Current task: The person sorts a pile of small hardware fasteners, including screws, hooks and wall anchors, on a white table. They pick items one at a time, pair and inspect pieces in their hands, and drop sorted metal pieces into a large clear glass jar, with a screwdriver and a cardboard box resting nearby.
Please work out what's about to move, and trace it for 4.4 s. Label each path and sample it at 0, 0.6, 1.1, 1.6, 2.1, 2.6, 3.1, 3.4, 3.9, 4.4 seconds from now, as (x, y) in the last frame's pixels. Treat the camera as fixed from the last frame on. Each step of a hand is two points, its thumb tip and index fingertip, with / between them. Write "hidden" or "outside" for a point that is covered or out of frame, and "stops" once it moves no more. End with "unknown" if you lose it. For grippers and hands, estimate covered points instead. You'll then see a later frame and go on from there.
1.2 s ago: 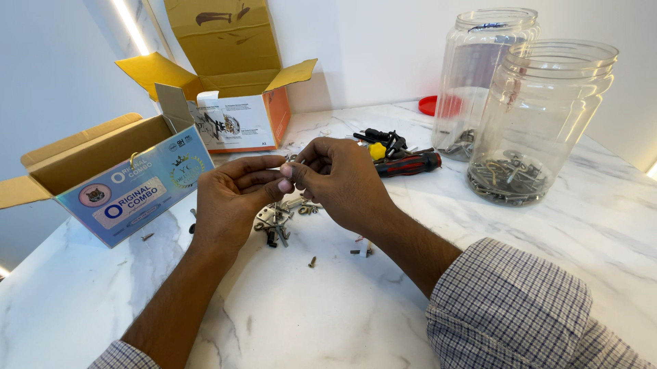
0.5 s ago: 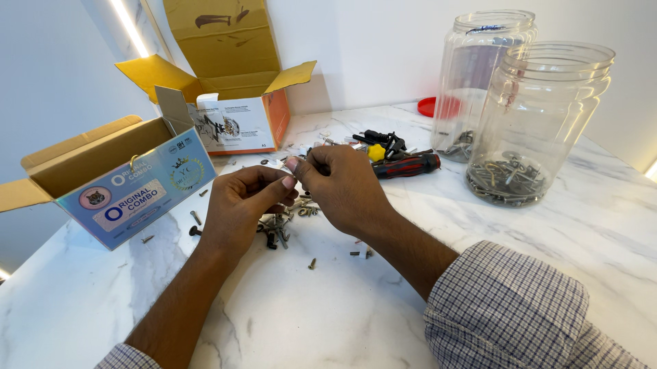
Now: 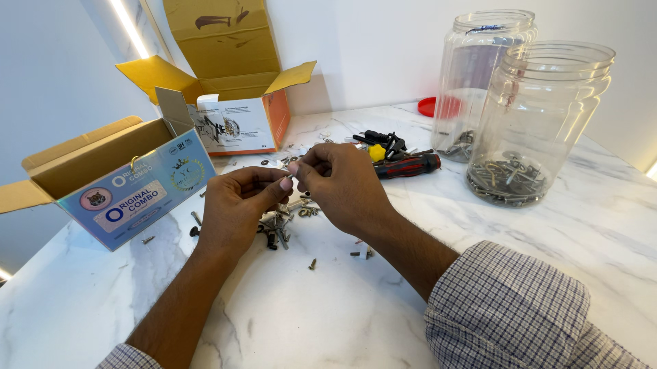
left hand: (289, 184)/(287, 180) (289, 182)/(287, 180) (291, 186)/(287, 180) (288, 181)/(287, 179) (296, 190)/(284, 179) (307, 210)/(305, 189) (297, 195)/(297, 179) (303, 205)/(301, 198) (217, 159)/(215, 202) (207, 159)/(209, 191)
right hand: (294, 165)/(303, 180) (299, 167)/(296, 172) (293, 166)/(307, 189) (295, 176)/(301, 175) (297, 168)/(303, 160) (305, 174)/(300, 171) (306, 170)/(298, 172) (299, 176)/(293, 177) (302, 158)/(300, 184) (291, 173)/(292, 184)

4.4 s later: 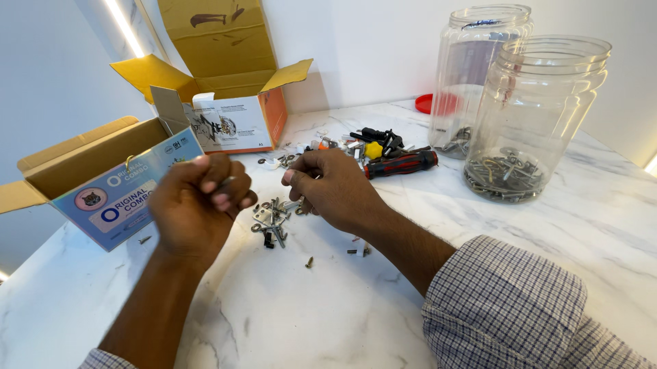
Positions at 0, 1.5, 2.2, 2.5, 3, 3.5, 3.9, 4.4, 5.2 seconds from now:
white plastic clip: hidden hidden hidden hidden hidden (282, 184) (280, 184) (270, 177) (278, 181)
left hand: (201, 161)/(204, 193) (283, 188)/(294, 178) (290, 205)/(282, 178) (290, 207)/(288, 195) (287, 201)/(280, 197) (278, 179)/(274, 181) (284, 186)/(282, 172) (272, 177)/(274, 168) (273, 182)/(278, 170)
right hand: (287, 174)/(288, 185) (393, 69)/outside (314, 217)/(317, 180) (316, 217)/(306, 203) (313, 207)/(307, 210) (301, 184)/(294, 182) (301, 186)/(295, 179) (294, 190)/(291, 184) (287, 186)/(287, 178)

